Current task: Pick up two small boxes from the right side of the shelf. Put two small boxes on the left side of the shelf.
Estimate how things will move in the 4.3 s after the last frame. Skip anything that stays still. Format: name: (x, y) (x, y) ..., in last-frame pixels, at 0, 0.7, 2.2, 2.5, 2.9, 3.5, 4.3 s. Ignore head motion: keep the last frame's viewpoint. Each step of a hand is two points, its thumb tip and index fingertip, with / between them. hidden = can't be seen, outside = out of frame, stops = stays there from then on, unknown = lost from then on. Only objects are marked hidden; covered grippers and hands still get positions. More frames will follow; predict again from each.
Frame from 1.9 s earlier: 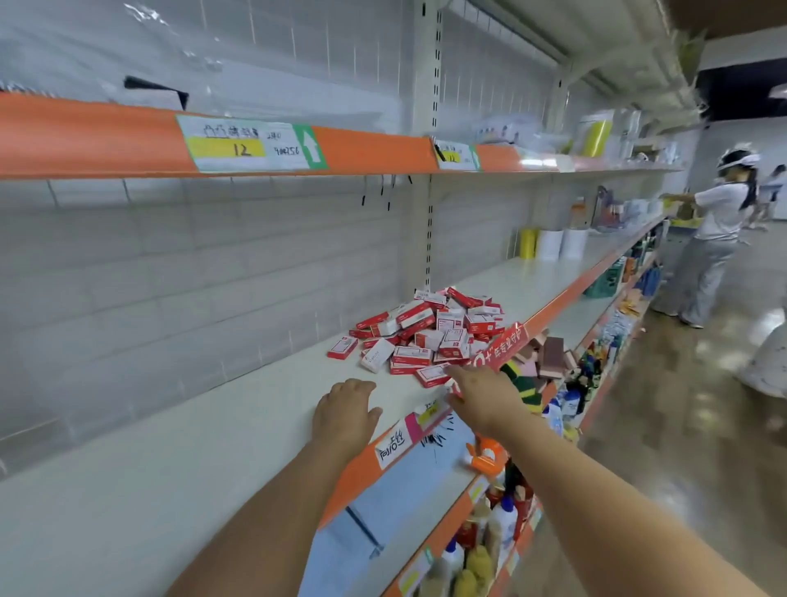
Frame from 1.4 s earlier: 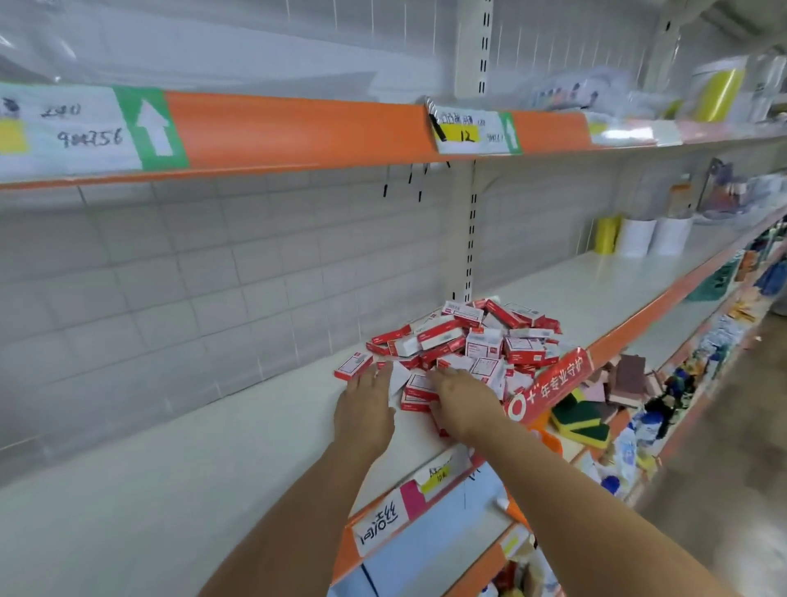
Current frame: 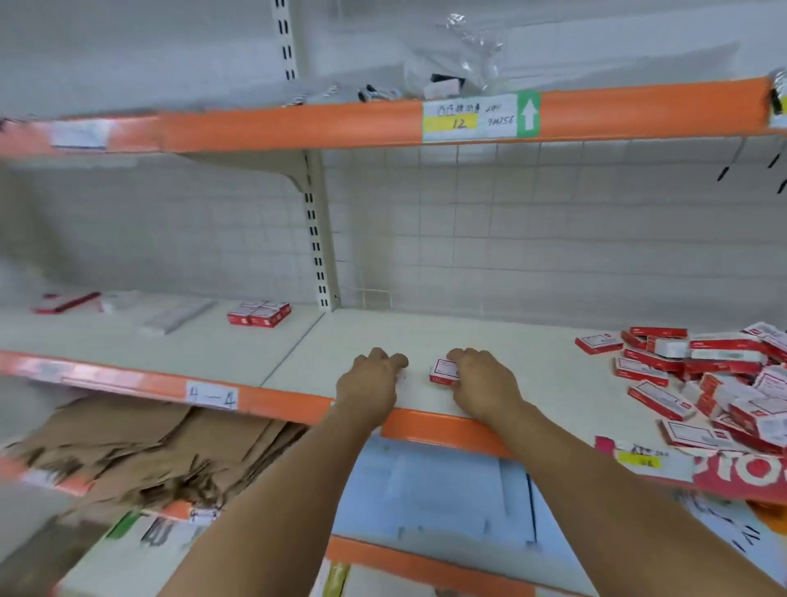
small white staple box: (400, 375) hidden hidden hidden hidden outside outside
small red and white staple box: (445, 372) (181, 398) outside (5, 324) (7, 323) (16, 319) (44, 307)
left hand: (378, 374)/(399, 357) (71, 449)/(112, 419) outside outside outside outside/(9, 307) (18, 304)/(42, 298)
right hand: (459, 381)/(448, 358) (181, 408)/(183, 385) outside outside/(3, 317) outside/(11, 314) (18, 307)/(31, 297) (38, 307)/(48, 305)

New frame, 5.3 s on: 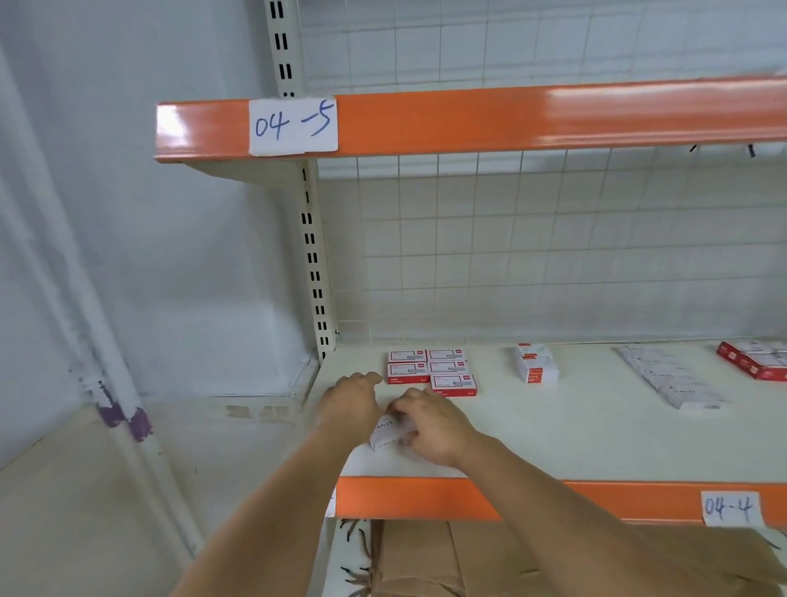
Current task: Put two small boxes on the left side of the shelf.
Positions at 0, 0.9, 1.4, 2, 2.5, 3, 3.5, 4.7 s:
small white staple box: hidden (784, 431) (741, 383) (614, 357) (614, 353) (629, 354) (646, 346) (645, 351)
left hand: (364, 389)/(375, 371) (680, 423)/(668, 400) (755, 394)/(720, 345) (599, 359)/(593, 344) (600, 352)/(598, 337) (616, 351)/(612, 336) (657, 351)/(633, 346) (631, 366)/(609, 346)
right hand: (402, 431)/(384, 407) outside/(775, 406) (741, 390)/(721, 363) (698, 354)/(673, 336) (662, 358)/(645, 351) (667, 359)/(650, 347) (671, 357)/(659, 346) (685, 375)/(675, 354)

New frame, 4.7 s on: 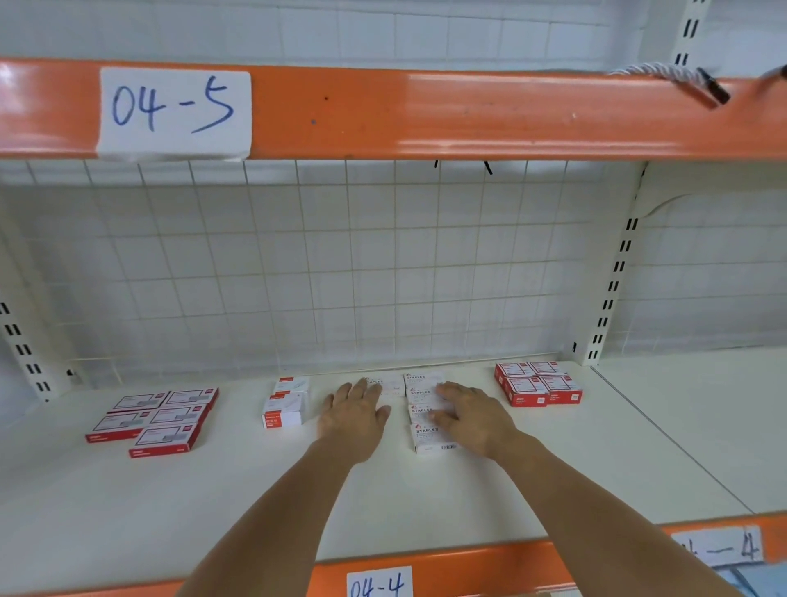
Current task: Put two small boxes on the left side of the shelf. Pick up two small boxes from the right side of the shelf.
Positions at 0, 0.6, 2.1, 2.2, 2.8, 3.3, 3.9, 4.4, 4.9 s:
left hand: (384, 400)/(376, 377) (457, 407)/(446, 380) outside outside outside outside outside outside outside
right hand: (426, 410)/(435, 383) (499, 420)/(515, 387) outside outside outside outside outside outside outside

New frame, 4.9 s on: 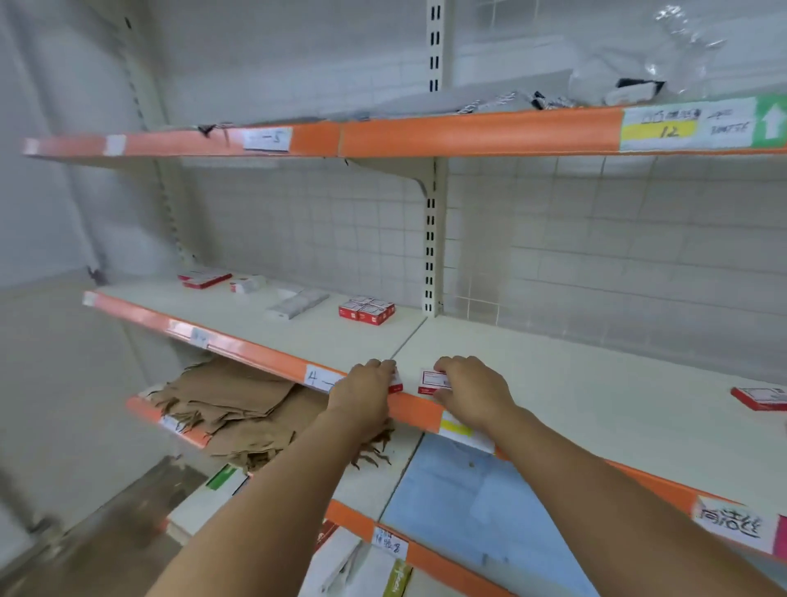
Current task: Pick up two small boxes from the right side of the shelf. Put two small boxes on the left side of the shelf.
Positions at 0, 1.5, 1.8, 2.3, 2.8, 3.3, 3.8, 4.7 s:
small red and white staple box: (393, 383) (133, 313) (131, 294) (157, 289) (177, 288) (176, 282) stops
small red and white staple box: (434, 383) (160, 299) (157, 288) (163, 285) (157, 280) (150, 277) (147, 277) (135, 271)
left hand: (376, 390)/(391, 358) (117, 315)/(132, 296) (112, 296)/(130, 279) (140, 290)/(161, 277) (162, 286)/(183, 277) (167, 280)/(181, 277) (173, 281)/(188, 273) (160, 283)/(172, 275)
right hand: (435, 386)/(436, 369) (158, 302)/(165, 291) (158, 293)/(168, 284) (169, 291)/(181, 284) (168, 284)/(178, 283) (173, 286)/(179, 281) (171, 286)/(179, 284) (166, 285)/(169, 285)

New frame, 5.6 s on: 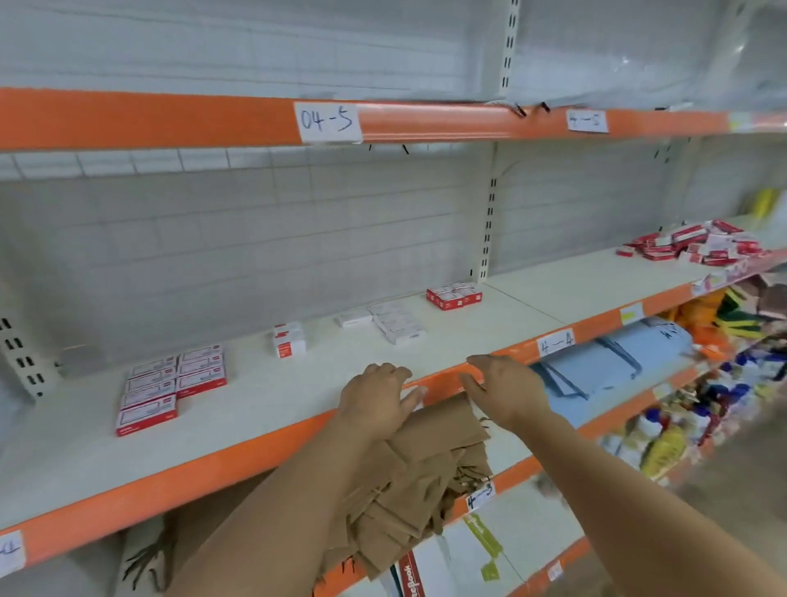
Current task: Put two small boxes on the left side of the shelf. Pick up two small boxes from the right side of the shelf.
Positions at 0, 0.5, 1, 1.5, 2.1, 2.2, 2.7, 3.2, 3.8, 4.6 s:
small red and white staple box: hidden hidden hidden hidden hidden hidden hidden (694, 225) (667, 239) (651, 273)
thicker white box with red edges: hidden hidden hidden hidden (718, 239) (718, 239) (718, 239) (717, 238) (699, 239) (669, 265)
left hand: (428, 383)/(416, 367) (610, 400)/(587, 379) (662, 339)/(646, 327) (723, 308)/(709, 300) (727, 266)/(718, 256) (715, 256)/(708, 245) (698, 239)/(691, 231) (700, 231)/(698, 226) (671, 248)/(666, 247) (654, 273)/(642, 264)
right hand: (465, 369)/(472, 357) (637, 386)/(645, 372) (669, 336)/(681, 327) (731, 308)/(742, 300) (773, 263)/(772, 258) (767, 255)/(768, 252) (732, 238)/(728, 232) (726, 234)/(724, 231) (714, 250)/(706, 235) (674, 265)/(660, 251)

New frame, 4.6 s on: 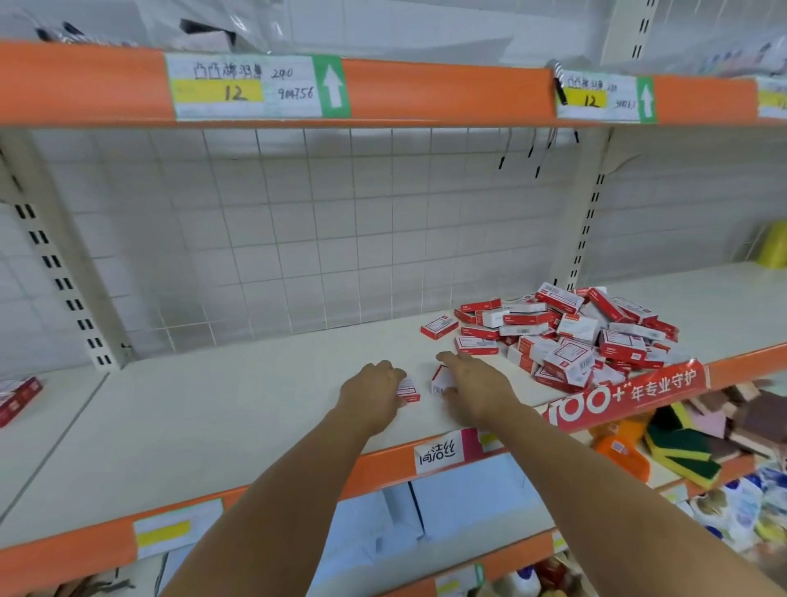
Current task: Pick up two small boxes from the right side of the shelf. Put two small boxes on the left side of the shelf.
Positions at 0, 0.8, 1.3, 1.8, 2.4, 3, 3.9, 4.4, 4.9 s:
small red and white staple box: (406, 390) (166, 495) outside hidden outside outside outside outside outside
thicker white box with red edges: (443, 379) (228, 456) outside outside outside outside outside stops
left hand: (404, 392)/(404, 368) (141, 521)/(148, 479) outside unknown
right hand: (445, 382)/(437, 349) (239, 455)/(204, 431) outside outside outside outside outside outside outside

